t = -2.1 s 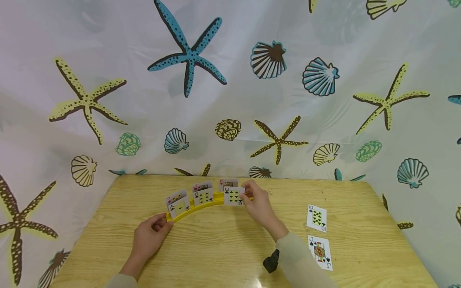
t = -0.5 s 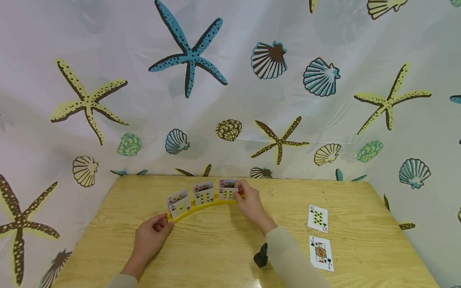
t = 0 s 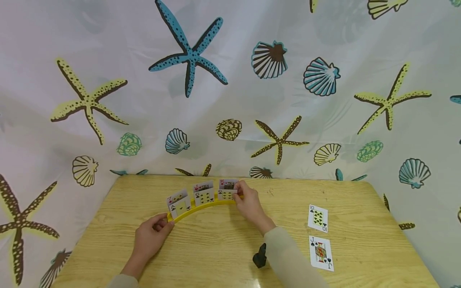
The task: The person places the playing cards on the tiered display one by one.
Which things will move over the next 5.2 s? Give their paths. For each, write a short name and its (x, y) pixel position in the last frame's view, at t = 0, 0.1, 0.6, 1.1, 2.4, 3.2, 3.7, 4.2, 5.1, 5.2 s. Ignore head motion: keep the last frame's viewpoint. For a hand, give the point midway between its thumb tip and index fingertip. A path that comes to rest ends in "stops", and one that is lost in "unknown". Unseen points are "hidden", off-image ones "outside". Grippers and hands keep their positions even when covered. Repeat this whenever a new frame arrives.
right hand: (221, 188) (221, 189) (221, 188) (227, 188) (277, 190) (296, 199) (299, 202) stops

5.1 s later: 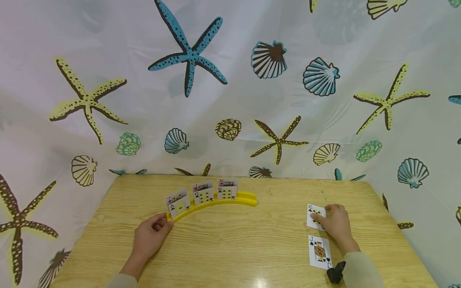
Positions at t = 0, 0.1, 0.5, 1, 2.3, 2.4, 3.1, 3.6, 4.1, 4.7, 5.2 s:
ten of spades playing card: (317, 217) (317, 217) (317, 216) (317, 214) (300, 199) (298, 198) (285, 195) (276, 191) (267, 189) (261, 187) (255, 187)
right hand: (298, 205) (298, 205) (299, 204) (303, 197) (287, 185) (285, 184) (272, 181) (265, 180) (257, 179) (252, 178) (247, 178)

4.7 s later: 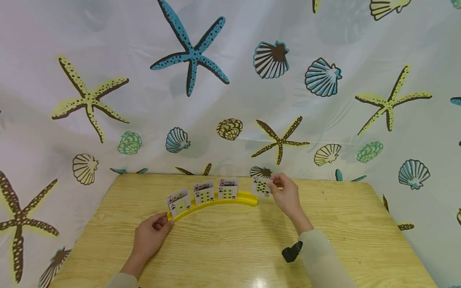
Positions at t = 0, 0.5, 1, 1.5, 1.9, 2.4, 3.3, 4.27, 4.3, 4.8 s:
ten of spades playing card: (261, 187) (256, 187) (252, 187) stops
right hand: (253, 178) (248, 178) (245, 179) (243, 179) (242, 180) (245, 180) (277, 197) (293, 218) (294, 219) (297, 228)

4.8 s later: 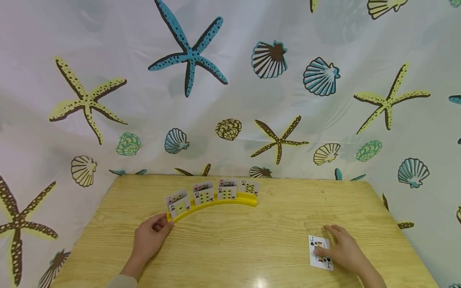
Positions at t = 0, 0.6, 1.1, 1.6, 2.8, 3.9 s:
jack of spades playing card: (321, 252) (321, 251) (323, 251) (322, 248) (296, 222) (268, 206)
right hand: (297, 227) (298, 232) (299, 234) (301, 227) (281, 206) (256, 196)

